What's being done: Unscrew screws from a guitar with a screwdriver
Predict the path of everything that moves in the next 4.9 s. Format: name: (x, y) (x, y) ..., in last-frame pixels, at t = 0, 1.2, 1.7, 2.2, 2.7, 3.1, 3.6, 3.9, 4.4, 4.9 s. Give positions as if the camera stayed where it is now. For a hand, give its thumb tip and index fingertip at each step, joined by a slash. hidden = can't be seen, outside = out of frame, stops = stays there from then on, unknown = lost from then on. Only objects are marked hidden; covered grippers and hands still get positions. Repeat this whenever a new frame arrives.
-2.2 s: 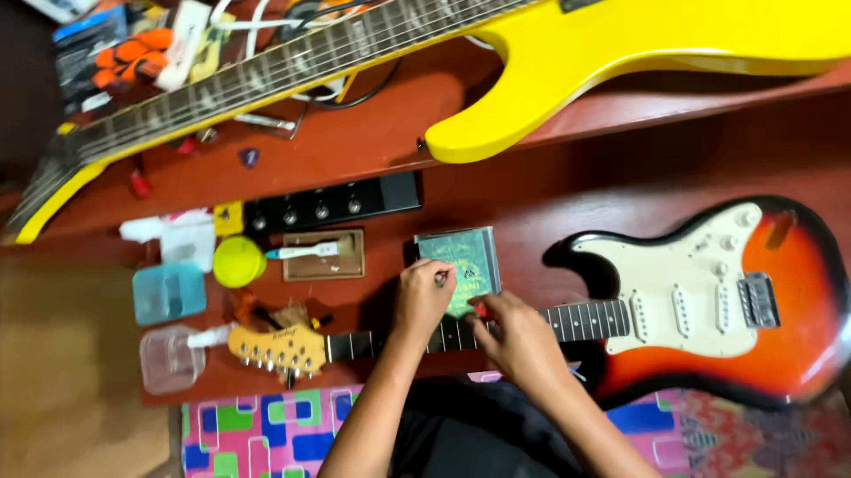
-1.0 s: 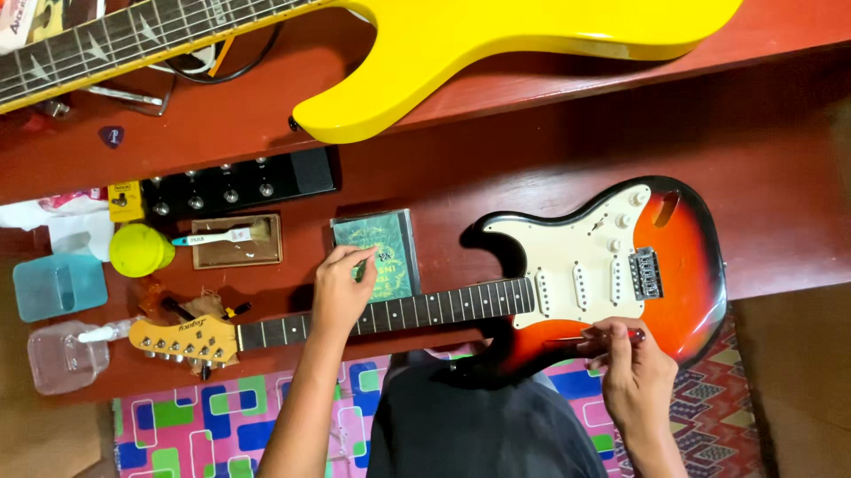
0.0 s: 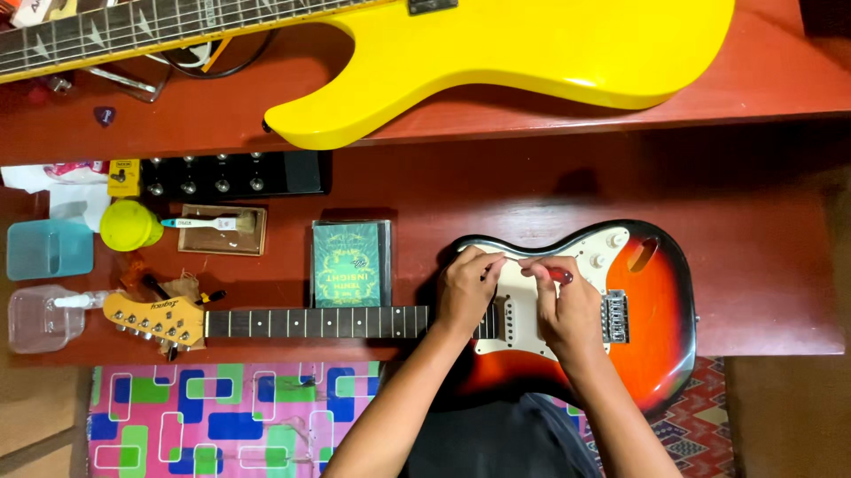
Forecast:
red-handled screwdriver: (543, 270) (544, 258) (543, 261) (537, 257) (539, 258) (542, 258) (542, 256) (546, 255) (542, 251) (535, 255)
left hand: (505, 261)/(505, 254) (545, 261)/(559, 241) (557, 266)/(538, 257) (546, 266)/(544, 252) (557, 267)/(562, 248) (556, 263)/(566, 250) (551, 264)/(553, 251) (557, 265)/(566, 247) (550, 261)/(553, 246) (553, 260)/(544, 248)
right hand: (536, 264)/(536, 269) (539, 253)/(538, 259) (526, 264)/(531, 253) (532, 266)/(540, 245) (541, 270)/(546, 243) (538, 262)/(540, 234) (530, 265)/(537, 232) (536, 260)/(543, 245) (530, 260)/(542, 222) (526, 265)/(539, 235)

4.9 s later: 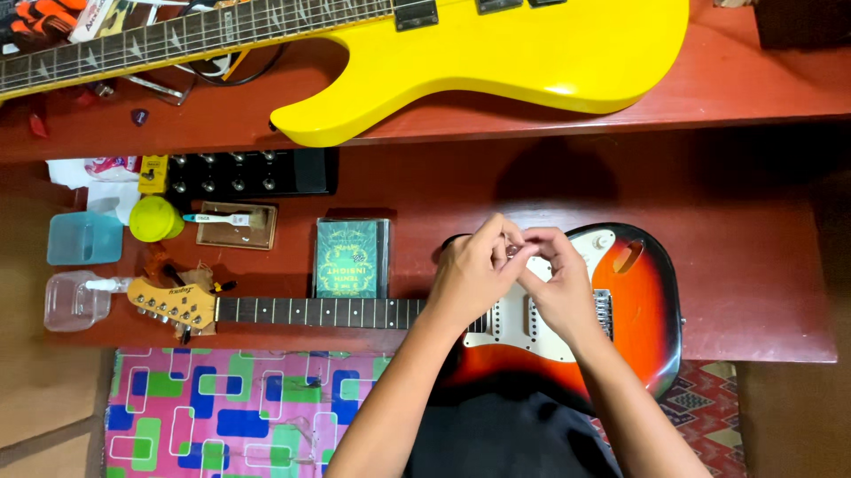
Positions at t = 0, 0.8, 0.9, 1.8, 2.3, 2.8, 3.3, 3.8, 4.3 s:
red-handled screwdriver: (513, 250) (524, 251) (524, 251) (518, 244) (518, 248) (520, 243) (526, 234) (399, 228) (400, 231)
left hand: (527, 253)/(519, 242) (531, 255)/(519, 244) (537, 257)/(524, 239) (522, 250)/(533, 235) (488, 239)/(495, 232) (490, 257)/(493, 256) (483, 257)/(479, 253) (328, 279)/(326, 274) (270, 288)/(267, 294)
right hand: (508, 261)/(520, 233) (506, 257)/(511, 240) (511, 257)/(516, 249) (512, 246)/(512, 233) (512, 250)/(517, 223) (516, 246)/(530, 205) (537, 230)/(536, 209) (397, 228)/(409, 217) (414, 240)/(405, 220)

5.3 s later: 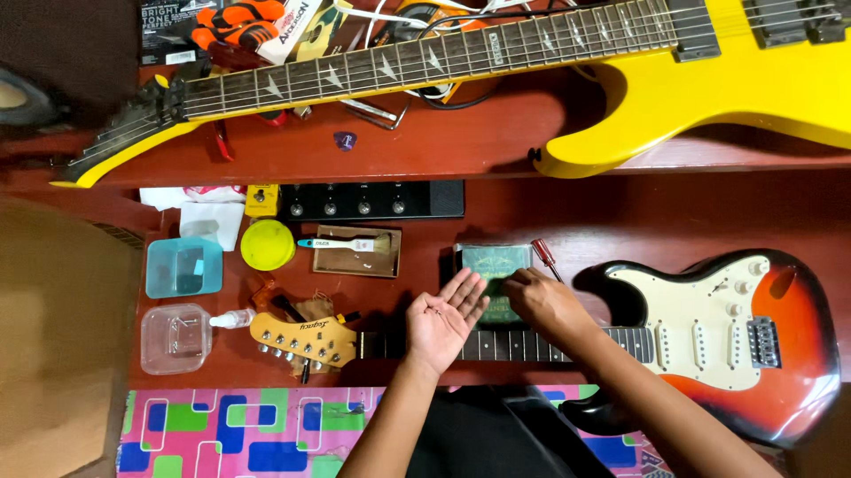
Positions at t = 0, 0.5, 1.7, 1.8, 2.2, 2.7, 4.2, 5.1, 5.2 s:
red-handled screwdriver: (547, 259) (547, 259) (547, 259) (547, 259) (547, 259) (547, 259) (537, 253) (823, 386) outside
left hand: (440, 299)/(467, 269) (441, 295)/(466, 263) (429, 280)/(448, 274) (427, 283)/(445, 275) (414, 290)/(440, 279) (239, 345)/(244, 367) (200, 377)/(197, 387) (612, 366)/(611, 366) (638, 375)/(640, 379)
right hand: (511, 302)/(512, 304) (503, 297)/(504, 287) (510, 296)/(502, 282) (503, 295)/(501, 288) (480, 316)/(481, 308) (262, 382)/(265, 376) (546, 275)/(540, 253) outside/(830, 377) outside

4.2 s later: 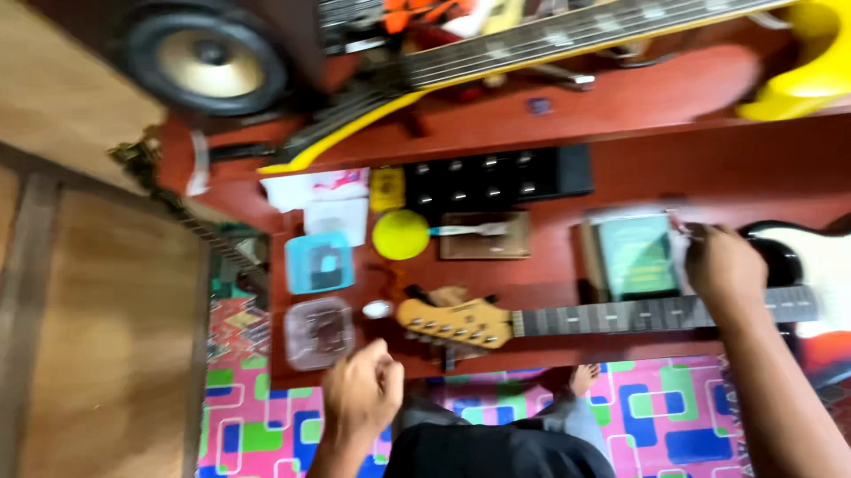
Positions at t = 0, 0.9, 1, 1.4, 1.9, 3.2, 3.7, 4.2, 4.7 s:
red-handled screwdriver: (681, 228) outside outside outside outside outside outside outside outside
left hand: (388, 367)/(384, 377) (801, 331)/(800, 331) (831, 339)/(835, 342) outside outside outside outside outside outside
right hand: (702, 247)/(684, 228) outside outside outside outside outside outside outside outside

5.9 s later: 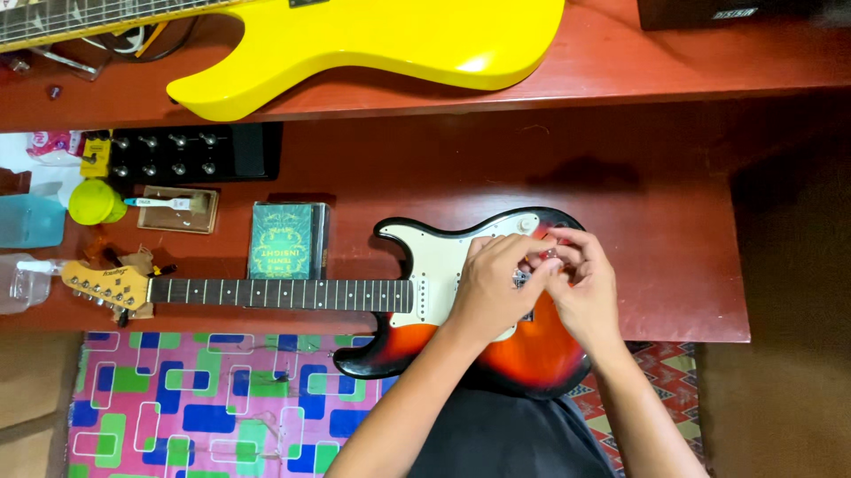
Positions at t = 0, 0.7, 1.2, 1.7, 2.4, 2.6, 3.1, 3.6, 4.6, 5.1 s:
red-handled screwdriver: (549, 254) (552, 254) (546, 257) (543, 260) (552, 261) (558, 245) (461, 261) (442, 272) (429, 271) (429, 272)
left hand: (553, 265)/(553, 250) (564, 259)/(563, 249) (555, 259)/(542, 251) (562, 265)/(544, 255) (513, 278)/(512, 274) (477, 270)/(475, 269) (288, 260)/(290, 261) (296, 260)/(294, 257) (293, 258)/(290, 254) (292, 257)/(288, 254)
right hand: (542, 265)/(548, 229) (541, 257)/(545, 235) (527, 270)/(535, 237) (533, 271)/(529, 254) (548, 270)/(545, 245) (562, 245)/(557, 229) (467, 254)/(472, 243) (445, 267)/(451, 263) (430, 268)/(439, 263) (428, 270)/(437, 264)

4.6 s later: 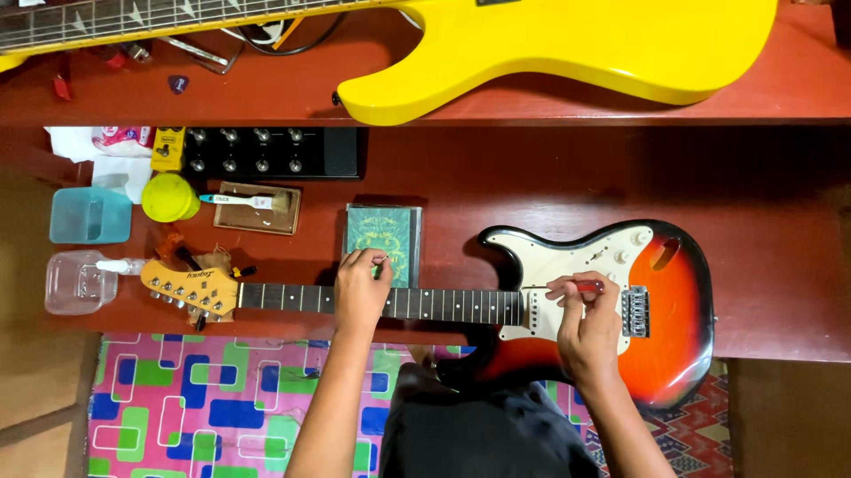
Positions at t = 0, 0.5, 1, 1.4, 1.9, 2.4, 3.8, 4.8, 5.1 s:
red-handled screwdriver: (569, 285) (566, 286) (567, 287) (559, 282) (561, 278) (561, 276) (555, 274) (562, 271) (564, 270)
left hand: (386, 262)/(384, 258) (386, 261)/(384, 258) (387, 261)/(384, 257) (358, 262)/(367, 244) (387, 270)/(396, 250) (567, 275)/(583, 263) (568, 286)/(563, 267) (582, 278)/(595, 255) (587, 278)/(579, 256)
right hand: (572, 282)/(579, 277) (566, 283)/(573, 277) (566, 283)/(571, 277) (556, 280)/(560, 280) (553, 275)/(567, 283) (545, 276)/(549, 268) (549, 294)/(554, 269) (568, 274)/(562, 257) (559, 281)/(560, 265)

